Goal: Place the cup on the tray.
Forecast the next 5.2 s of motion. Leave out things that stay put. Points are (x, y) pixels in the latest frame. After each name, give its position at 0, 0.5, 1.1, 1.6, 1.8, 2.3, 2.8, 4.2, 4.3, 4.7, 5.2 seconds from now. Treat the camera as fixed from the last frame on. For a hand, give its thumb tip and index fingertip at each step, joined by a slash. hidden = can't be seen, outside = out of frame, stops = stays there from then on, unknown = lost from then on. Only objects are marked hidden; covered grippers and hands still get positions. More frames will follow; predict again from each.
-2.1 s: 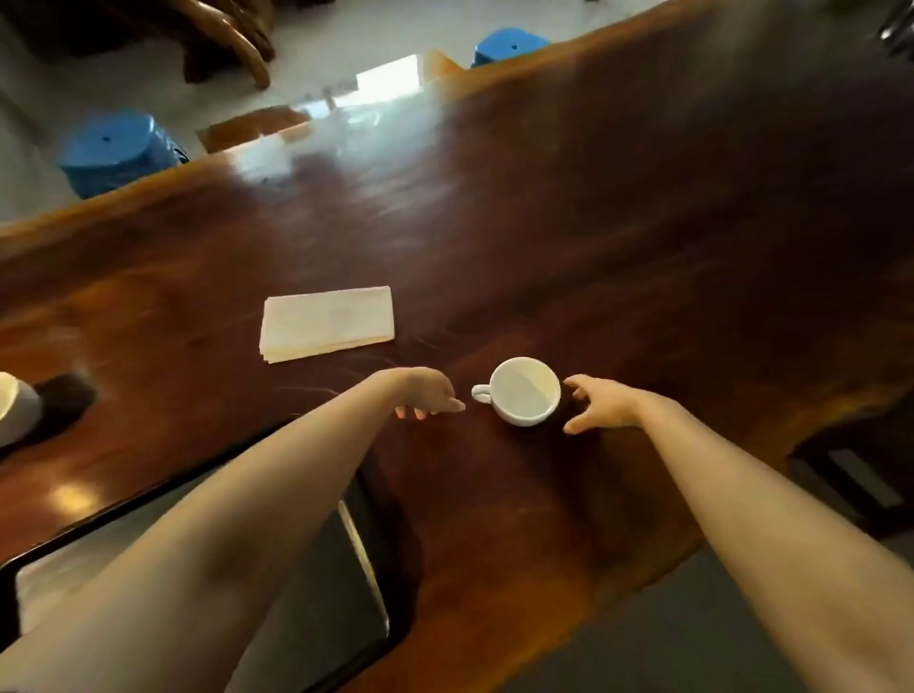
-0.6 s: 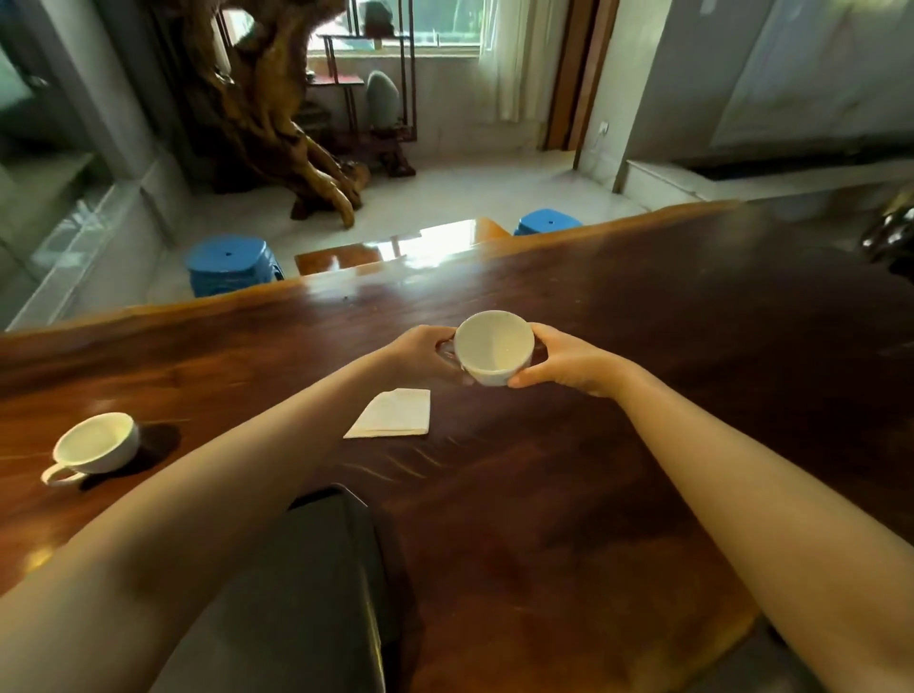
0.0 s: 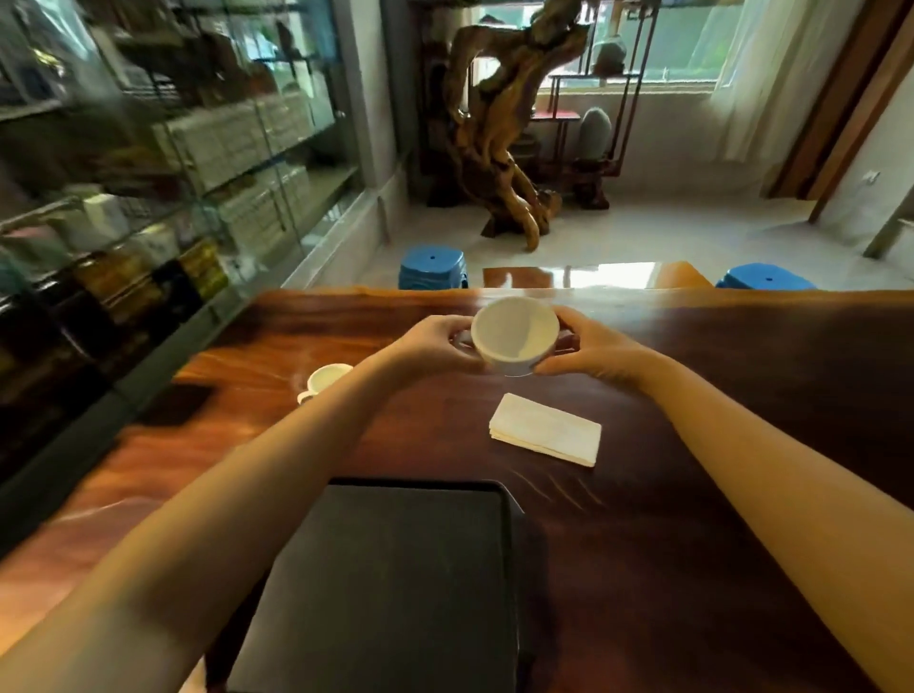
white cup: (514, 336) (344, 382) (319, 485) (326, 490) stops
white cup: (328, 380) (328, 380) (328, 380) (328, 380) (328, 380) (328, 380) (328, 380) (362, 338) (368, 329) (413, 339) (453, 459)
left hand: (494, 369)/(496, 331) (326, 417)/(328, 382) (307, 514)/(305, 482) (322, 518)/(316, 486) (323, 518)/(317, 487) (284, 466)/(296, 455) (295, 416)/(297, 416) unknown
right hand: (529, 374)/(527, 315) (357, 413)/(359, 364) (330, 513)/(330, 466) (339, 517)/(331, 467) (341, 517)/(336, 467) (360, 477)/(346, 472) (360, 427)/(362, 420) (373, 356)/(372, 336) (380, 349)/(376, 322) (424, 366)/(417, 321) (462, 493)/(458, 433)

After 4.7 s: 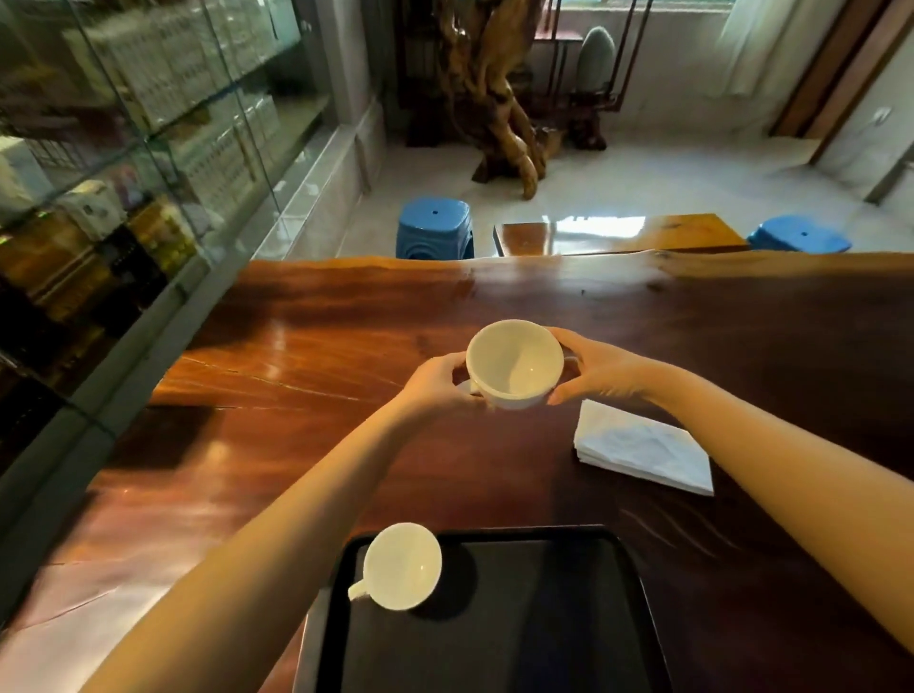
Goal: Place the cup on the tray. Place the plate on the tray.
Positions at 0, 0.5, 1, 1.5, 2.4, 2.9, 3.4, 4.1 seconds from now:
white cup: (514, 363) (581, 527) (572, 570) (576, 563) (575, 556) stops
left hand: (498, 407)/(490, 363) (563, 576)/(549, 508) (565, 619)/(544, 552) (567, 612)/(550, 547) (477, 525)/(464, 479) (158, 643)/(163, 591) outside outside
right hand: (541, 406)/(520, 338) (612, 585)/(588, 493) (604, 626)/(582, 540) (609, 618)/(584, 530) (596, 525)/(567, 472) (346, 564)/(348, 518) outside/(163, 664) outside/(201, 688)

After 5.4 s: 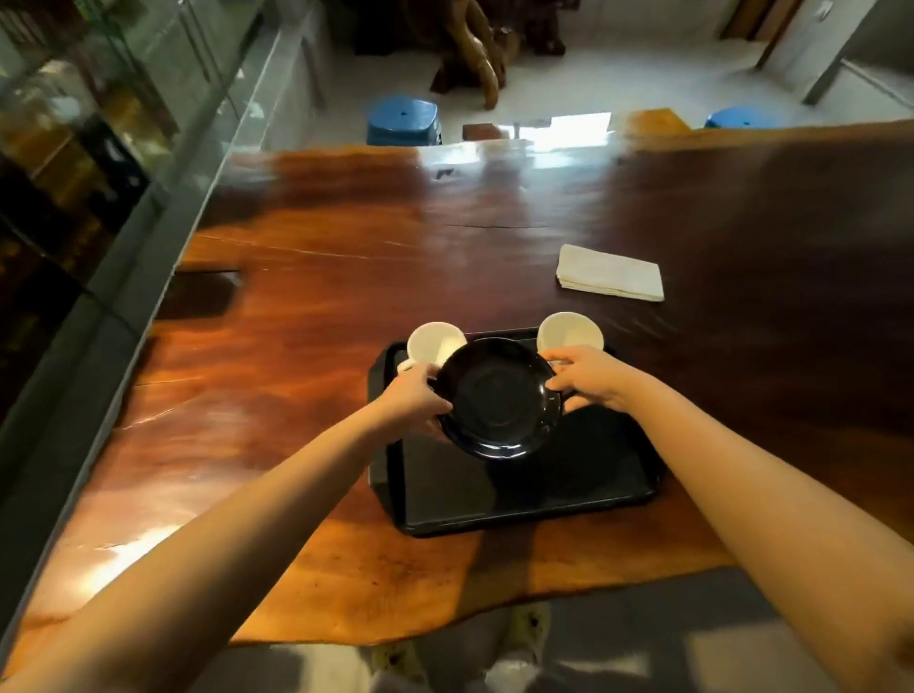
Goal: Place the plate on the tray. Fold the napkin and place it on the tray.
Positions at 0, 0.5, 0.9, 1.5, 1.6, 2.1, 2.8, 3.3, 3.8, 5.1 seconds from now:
black plate: (497, 397) (580, 439) (571, 446) (571, 440) stops
left hand: (447, 409)/(448, 379) (544, 454)/(536, 424) (541, 459)/(529, 428) (535, 442)/(524, 424) (534, 434)/(520, 421) (559, 328)/(547, 340) (599, 256)/(586, 264) (557, 288)/(546, 274) (563, 289)/(557, 275) (561, 289)/(555, 278)
right hand: (547, 387)/(529, 359) (625, 426)/(600, 406) (617, 424)/(592, 406) (616, 412)/(597, 392) (611, 414)/(599, 394) (639, 370)/(632, 372) (670, 263)/(659, 262) (624, 294)/(620, 277) (601, 292)/(597, 280) (582, 282)/(582, 283)

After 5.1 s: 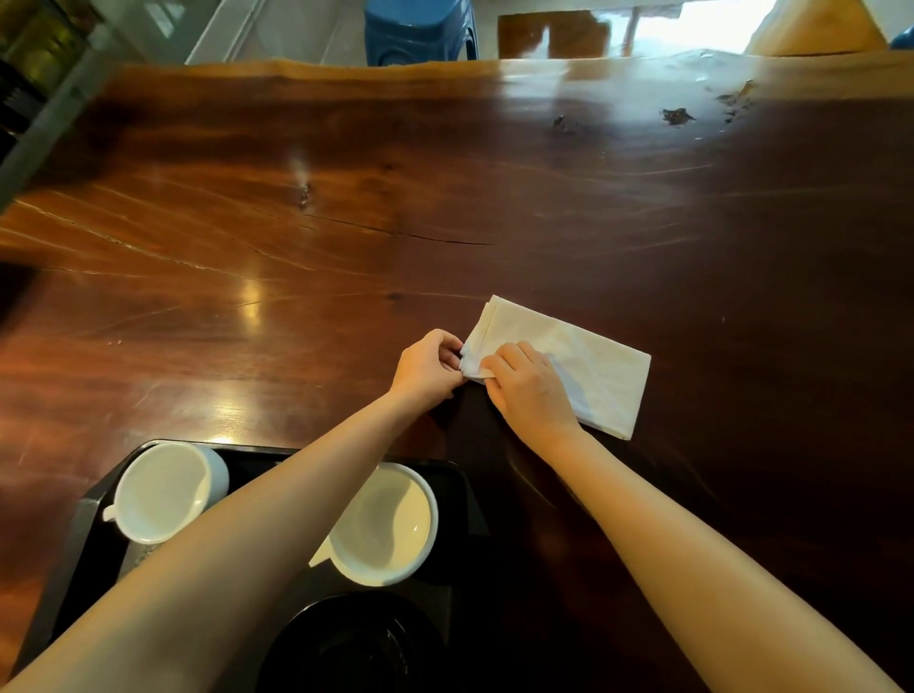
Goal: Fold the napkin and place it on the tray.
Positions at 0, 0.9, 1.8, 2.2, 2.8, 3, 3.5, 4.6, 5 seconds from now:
white napkin: (556, 367) (556, 363) (552, 367) (558, 365) (564, 361) (567, 371) (564, 394) (573, 374) (559, 370)
left hand: (462, 373)/(462, 349) (460, 348)/(465, 347) (445, 340)/(454, 335) (504, 343)/(507, 305) (565, 356)/(565, 315) (569, 360)/(563, 315) (568, 385)/(575, 336) (557, 363)/(555, 365) (530, 338)/(512, 328)
right hand: (492, 374)/(493, 375) (484, 354)/(490, 352) (465, 380)/(474, 356) (514, 359)/(529, 314) (580, 386)/(624, 350) (588, 410)/(630, 369) (595, 501)/(596, 444) (599, 363)/(595, 364) (592, 348)/(601, 355)

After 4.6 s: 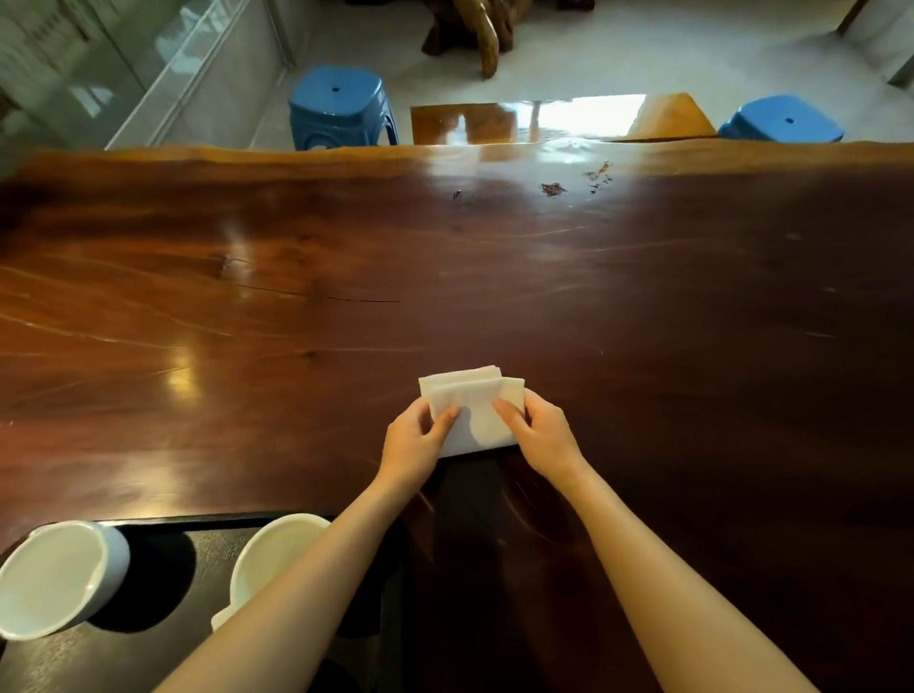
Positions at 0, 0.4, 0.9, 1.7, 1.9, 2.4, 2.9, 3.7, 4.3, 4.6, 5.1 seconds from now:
white napkin: (473, 412) (465, 409) (464, 410) (472, 414) (472, 415) (466, 405) (471, 425) (308, 497) outside outside outside
left hand: (458, 402)/(456, 405) (436, 382)/(421, 375) (437, 386)/(428, 363) (466, 396)/(458, 359) (468, 398)/(460, 360) (474, 455)/(463, 388) (454, 398)/(445, 392) (273, 463)/(272, 448) outside outside outside
right hand: (494, 399)/(491, 401) (492, 387)/(502, 392) (489, 392)/(506, 367) (460, 448)/(476, 367) (467, 453)/(475, 376) (497, 413)/(491, 410) (503, 406)/(500, 413) (373, 441)/(375, 463) outside outside outside

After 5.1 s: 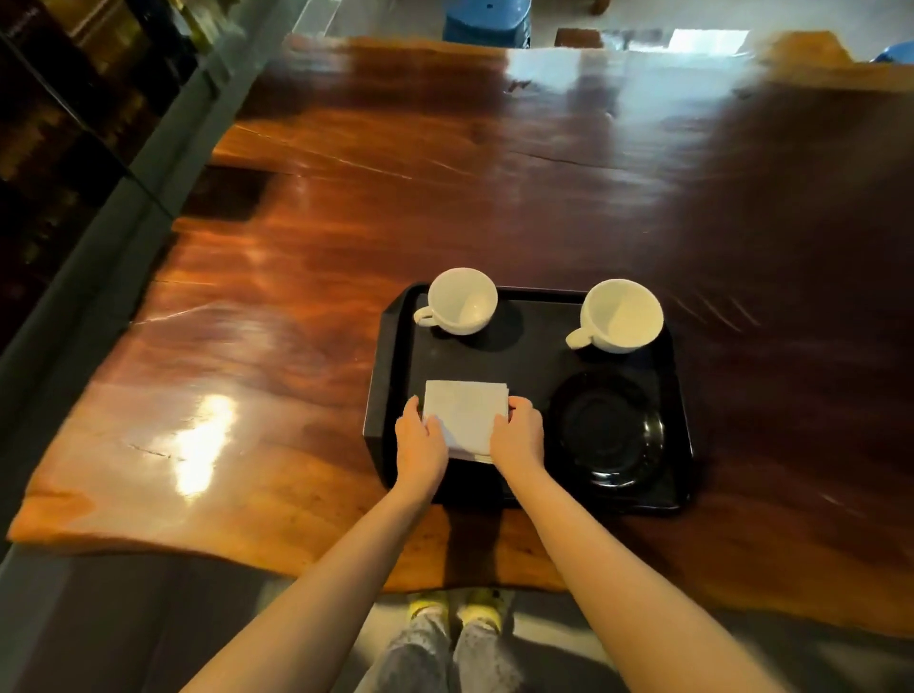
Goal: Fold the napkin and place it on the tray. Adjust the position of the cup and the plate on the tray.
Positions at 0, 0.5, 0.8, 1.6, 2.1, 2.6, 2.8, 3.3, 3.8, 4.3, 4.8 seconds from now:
white cup: (461, 302) (461, 302) (461, 302) (462, 301) (474, 315) stops
white cup: (621, 316) (621, 316) (621, 316) (621, 316) (621, 316) (621, 316) (621, 316) (621, 313) (601, 313) stops
left hand: (431, 414)/(417, 396) (441, 443)/(413, 403) (444, 434)/(415, 388) (422, 318)/(435, 288) (433, 318)/(452, 294) (419, 314)/(429, 283) (485, 338)/(497, 312) (582, 338)/(587, 310) (547, 325)/(557, 299) (545, 414)/(545, 391) (506, 398)/(502, 369)
right hand: (507, 409)/(510, 399) (502, 422)/(514, 395) (505, 417)/(521, 387) (464, 335)/(481, 275) (465, 349)/(499, 297) (487, 362)/(521, 304) (553, 372)/(567, 339) (621, 353)/(649, 298) (600, 350)/(632, 303) (644, 383)/(630, 381) (630, 386)/(642, 356)

